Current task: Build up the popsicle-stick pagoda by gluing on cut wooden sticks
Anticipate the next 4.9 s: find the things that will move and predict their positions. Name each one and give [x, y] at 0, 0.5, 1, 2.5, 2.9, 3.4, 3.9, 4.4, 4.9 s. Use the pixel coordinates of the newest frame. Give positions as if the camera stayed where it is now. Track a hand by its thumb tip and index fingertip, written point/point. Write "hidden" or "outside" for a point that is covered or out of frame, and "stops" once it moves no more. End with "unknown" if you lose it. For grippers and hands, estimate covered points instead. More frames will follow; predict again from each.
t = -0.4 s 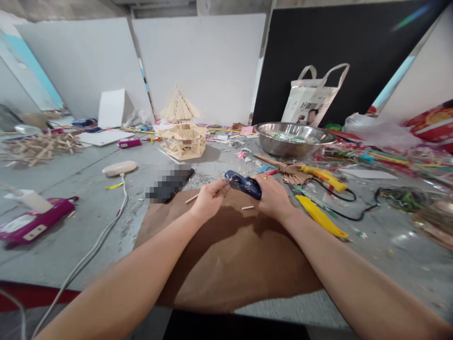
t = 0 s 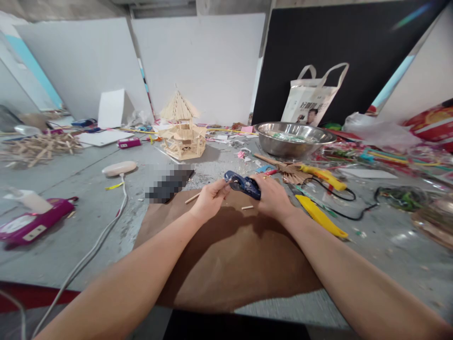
blue cutting pliers: [243, 184] [242, 184] [242, 184] [252, 184] [259, 184] stops
short wooden stick: [226, 187] [225, 187] [224, 186] [227, 197] [225, 192] [227, 194] [231, 198] [222, 190] [224, 192]
short wooden stick: [248, 208] [248, 208] [248, 208] [248, 208] [248, 208] [241, 198] [235, 195] [232, 190] [231, 201]
left hand: [232, 185]/[226, 199] [232, 186]/[228, 197] [231, 186]/[228, 195] [235, 190]/[232, 192] [234, 187]/[230, 188] [233, 188]/[228, 190] [237, 190]/[232, 195] [226, 181]/[222, 189] [229, 182]/[224, 190]
right hand: [253, 195]/[248, 181] [254, 196]/[248, 183] [257, 197]/[249, 185] [249, 191]/[263, 178] [246, 198]/[248, 197] [240, 199]/[242, 201] [237, 195]/[236, 197] [239, 196]/[234, 200] [235, 203]/[234, 209]

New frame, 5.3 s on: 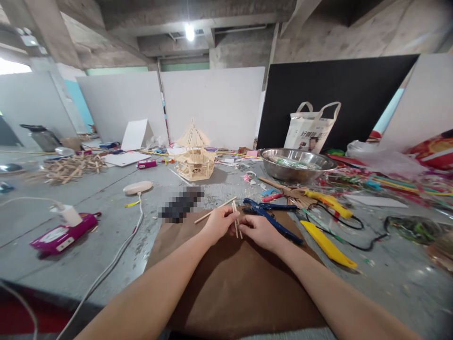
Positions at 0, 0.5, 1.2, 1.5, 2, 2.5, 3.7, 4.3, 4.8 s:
left hand: [241, 213]/[238, 219] [239, 208]/[237, 214] [237, 208]/[238, 208] [238, 209]/[239, 209] [236, 206]/[236, 205] [235, 204]/[234, 204] [236, 205]/[236, 208] [240, 210]/[240, 217] [232, 199]/[229, 205]

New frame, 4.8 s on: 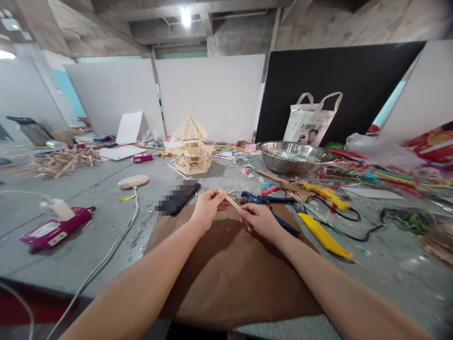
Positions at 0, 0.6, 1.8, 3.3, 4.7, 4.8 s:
short wooden stick: [234, 205] [244, 202] [246, 207] [240, 212] stops
short wooden stick: [236, 206] [247, 200] [247, 206] [242, 211] stops
left hand: [230, 192]/[227, 197] [242, 208]/[237, 213] [246, 215]/[244, 222] [242, 225]/[240, 229] [249, 219]/[250, 222] [248, 217]/[249, 223]
right hand: [239, 210]/[239, 216] [249, 198]/[249, 198] [245, 201]/[245, 206] [238, 215]/[237, 218] [240, 209]/[244, 214] [240, 209]/[244, 214]

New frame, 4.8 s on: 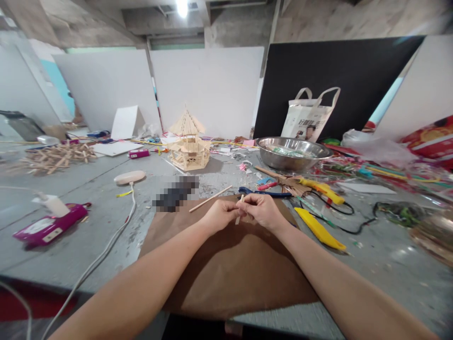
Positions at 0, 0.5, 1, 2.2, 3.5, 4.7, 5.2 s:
blue cutting pliers: [255, 193] [255, 193] [255, 193] [256, 197] [259, 176] [245, 193] [244, 196]
short wooden stick: [239, 208] [238, 208] [238, 208] [228, 203] [224, 200] [224, 206] [222, 211]
short wooden stick: [241, 206] [239, 207] [240, 206] [229, 201] [226, 198] [226, 205] [223, 210]
left hand: [245, 212]/[246, 217] [244, 209]/[245, 217] [248, 209]/[246, 218] [237, 199]/[233, 206] [233, 198]/[231, 203] [236, 203]/[231, 213] [234, 206]/[231, 216]
right hand: [237, 204]/[241, 209] [237, 204]/[240, 210] [236, 205]/[239, 210] [271, 210]/[263, 194] [257, 188]/[253, 189] [260, 208]/[248, 189] [262, 208]/[247, 190]

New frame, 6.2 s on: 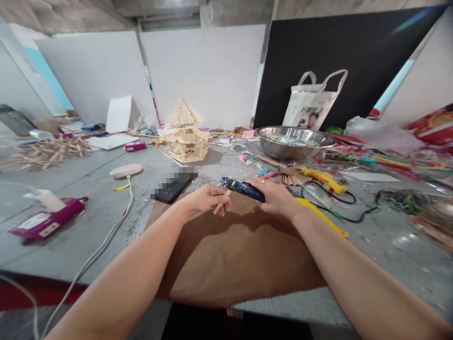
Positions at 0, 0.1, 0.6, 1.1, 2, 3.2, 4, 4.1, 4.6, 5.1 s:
short wooden stick: [222, 202] [222, 202] [224, 199] [222, 201] [222, 199] [223, 183] stops
short wooden stick: [223, 201] [223, 201] [226, 198] [224, 200] [224, 198] [227, 180] [224, 181] [224, 181] [223, 180] hidden
left hand: [233, 199]/[228, 207] [232, 198]/[228, 207] [233, 196]/[229, 203] [232, 198]/[228, 204] [233, 196]/[228, 203] [226, 184]/[225, 190] [228, 181]/[220, 189] [228, 181]/[220, 190] [226, 181]/[223, 190] [230, 178]/[223, 190]
right hand: [262, 201]/[246, 183] [261, 201]/[246, 184] [262, 202]/[246, 195] [265, 204]/[250, 201] [258, 203]/[247, 198] [255, 197]/[251, 189] [257, 198]/[248, 182] stops

